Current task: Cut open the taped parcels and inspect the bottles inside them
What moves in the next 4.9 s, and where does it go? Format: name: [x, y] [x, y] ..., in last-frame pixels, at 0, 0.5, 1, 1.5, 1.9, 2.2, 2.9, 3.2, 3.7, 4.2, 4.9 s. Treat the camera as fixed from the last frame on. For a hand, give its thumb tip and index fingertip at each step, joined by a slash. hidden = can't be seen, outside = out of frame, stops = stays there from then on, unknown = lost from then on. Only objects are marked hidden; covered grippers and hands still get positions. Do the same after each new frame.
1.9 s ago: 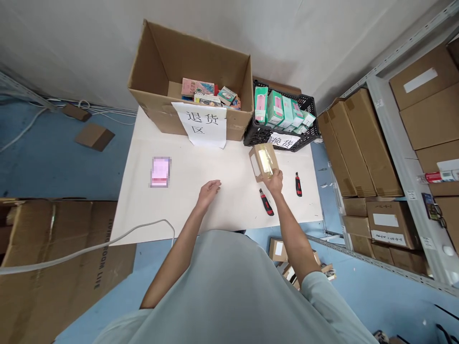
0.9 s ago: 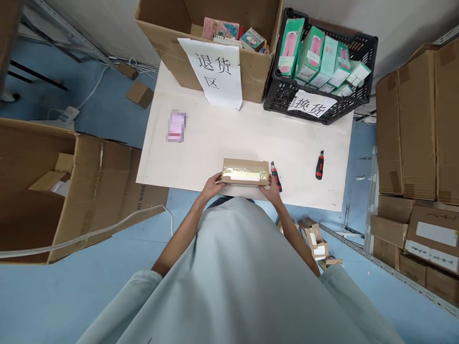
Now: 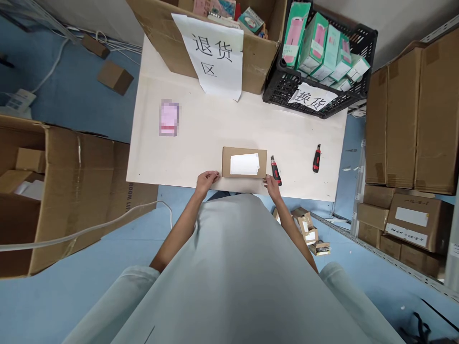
small taped cardboard parcel: [244, 162] [244, 163] [244, 163] [239, 160] [238, 168] [238, 167] [247, 169] [237, 168] [227, 166] [238, 176] [238, 160]
left hand: [219, 170]/[217, 174] [218, 170]/[217, 171] [222, 174]/[221, 171] [218, 158]/[216, 159] [218, 167]/[217, 165] [218, 168]/[214, 163] [234, 175]/[235, 169] [216, 171]/[217, 168] [200, 166]/[201, 167] [222, 182]/[211, 181] [217, 160]/[213, 158]
right hand: [267, 174]/[262, 177] [261, 178]/[259, 173] [260, 179]/[259, 173] [261, 165]/[260, 167] [257, 171]/[258, 174] [257, 171]/[260, 171] [270, 172]/[269, 173] [256, 172]/[257, 172] [238, 171]/[241, 169] [260, 181]/[260, 184] [261, 159]/[261, 165]

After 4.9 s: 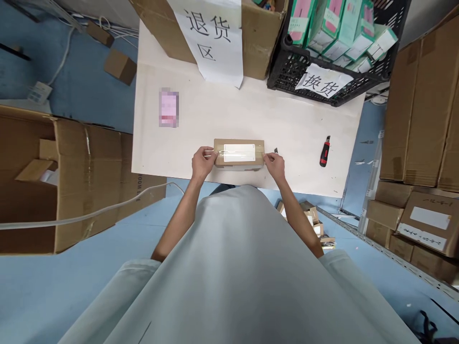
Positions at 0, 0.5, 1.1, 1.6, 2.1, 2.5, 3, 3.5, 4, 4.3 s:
small taped cardboard parcel: [239, 153] [233, 157] [234, 155] [229, 153] [220, 152] [220, 152] [220, 152] [220, 153] [223, 153] [224, 154]
red and black utility knife: [276, 152] [276, 152] [278, 162] [253, 156] [198, 155] [183, 153] [180, 151] [181, 151] [243, 157] [255, 157]
left hand: [217, 152]/[213, 150] [211, 155]/[208, 154] [214, 155]/[209, 150] [210, 153]/[206, 147] [203, 156]/[205, 149] [205, 156]/[207, 148] [206, 156]/[208, 148] [204, 157]/[207, 148] [205, 153]/[205, 147] [204, 151]/[203, 147]
right hand: [263, 152]/[263, 158] [255, 157]/[255, 161] [273, 169]/[276, 164] [259, 161]/[257, 159] [220, 160]/[224, 154] [208, 159]/[215, 152] [210, 157]/[212, 150] [213, 156]/[215, 151] [263, 164]/[259, 157] [266, 163]/[262, 159]

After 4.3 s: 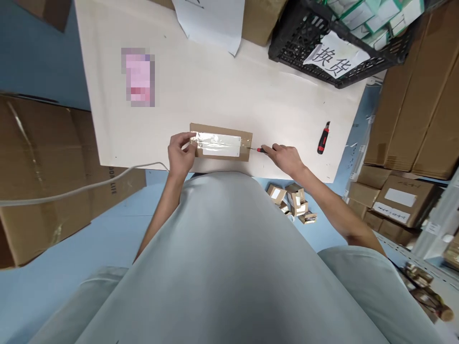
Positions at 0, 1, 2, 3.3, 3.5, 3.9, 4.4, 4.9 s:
small taped cardboard parcel: [221, 142] [206, 144] [220, 140] [205, 141] [206, 141] [206, 141] [208, 142] [211, 144]
red and black utility knife: [263, 150] [259, 150] [236, 141] [197, 159] [196, 158] [194, 159] [191, 157] [196, 170]
left hand: [198, 140]/[195, 134] [175, 139]/[170, 132] [195, 136]/[195, 128] [196, 134]/[199, 129] stops
right hand: [268, 153]/[263, 148] [255, 151]/[249, 151] [236, 142]/[235, 136] [197, 163]/[205, 149] [195, 162]/[204, 148] [192, 163]/[202, 149] [189, 159]/[201, 152] [200, 178]/[206, 165]

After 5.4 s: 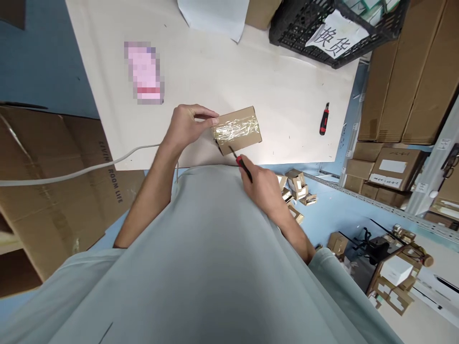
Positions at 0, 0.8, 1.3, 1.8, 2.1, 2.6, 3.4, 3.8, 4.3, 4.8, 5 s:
small taped cardboard parcel: [237, 130] [239, 126] [237, 127] [238, 127] [239, 129] [218, 130] [264, 131] stops
red and black utility knife: [242, 163] [271, 137] [262, 134] [262, 137] [264, 157] [269, 135] [291, 140] [277, 136] [259, 134] [260, 134] [270, 135]
left hand: [218, 121]/[219, 118] [259, 126]/[256, 115] [258, 124]/[255, 118] [257, 126]/[259, 117] [259, 129]/[261, 120] [229, 130]/[229, 120] [248, 134]/[242, 124] [246, 138]/[242, 128] [247, 137]/[244, 128] stops
right hand: [243, 168]/[241, 156] [271, 142]/[266, 130] [263, 137]/[262, 123] [260, 144]/[263, 136] [265, 163]/[265, 154] [267, 132]/[264, 138] [289, 137]/[287, 142] [280, 139]/[275, 136] [263, 136]/[262, 135] [266, 136]/[264, 135] [278, 136]/[274, 136]

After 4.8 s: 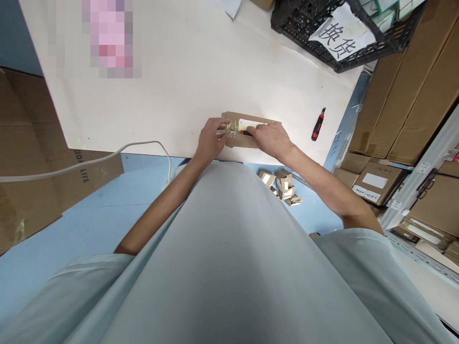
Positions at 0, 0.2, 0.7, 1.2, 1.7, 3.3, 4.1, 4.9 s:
small taped cardboard parcel: [250, 131] [252, 132] [260, 140] [258, 140] [256, 139] [230, 127] [235, 126] [234, 128]
red and black utility knife: [245, 132] [257, 135] [266, 144] [287, 150] [283, 150] [244, 131] [227, 144] [220, 143]
left hand: [231, 133]/[229, 123] [233, 133]/[230, 124] [242, 137]/[237, 127] [247, 131]/[236, 127] [245, 131]/[233, 127] [212, 135]/[213, 128] [227, 118]/[223, 112] [227, 120]/[224, 115]
right hand: [251, 135]/[250, 134] [264, 137]/[261, 136] [277, 149]/[270, 144] [291, 152]/[286, 151] [284, 152]/[279, 148] [244, 131]/[239, 124] [224, 150]/[226, 133] [221, 158]/[227, 136]

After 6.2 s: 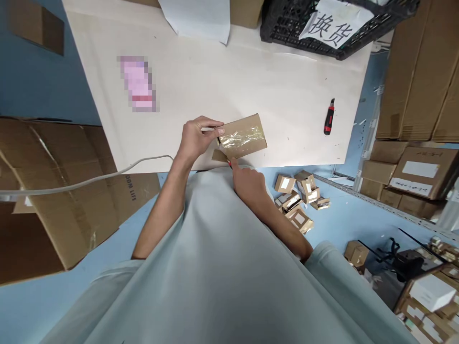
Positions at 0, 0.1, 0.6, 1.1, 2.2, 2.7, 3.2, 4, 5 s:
red and black utility knife: [232, 162] [232, 163] [276, 147] [266, 140] [268, 152] [271, 156] [267, 143] [266, 144] [285, 134]
left hand: [225, 130]/[224, 126] [224, 129]/[223, 126] [265, 134]/[260, 130] [259, 134]/[255, 132] [258, 140]/[258, 139] [260, 141]/[259, 140] [259, 136]/[258, 134] [261, 140]/[257, 137] [199, 125]/[195, 122]

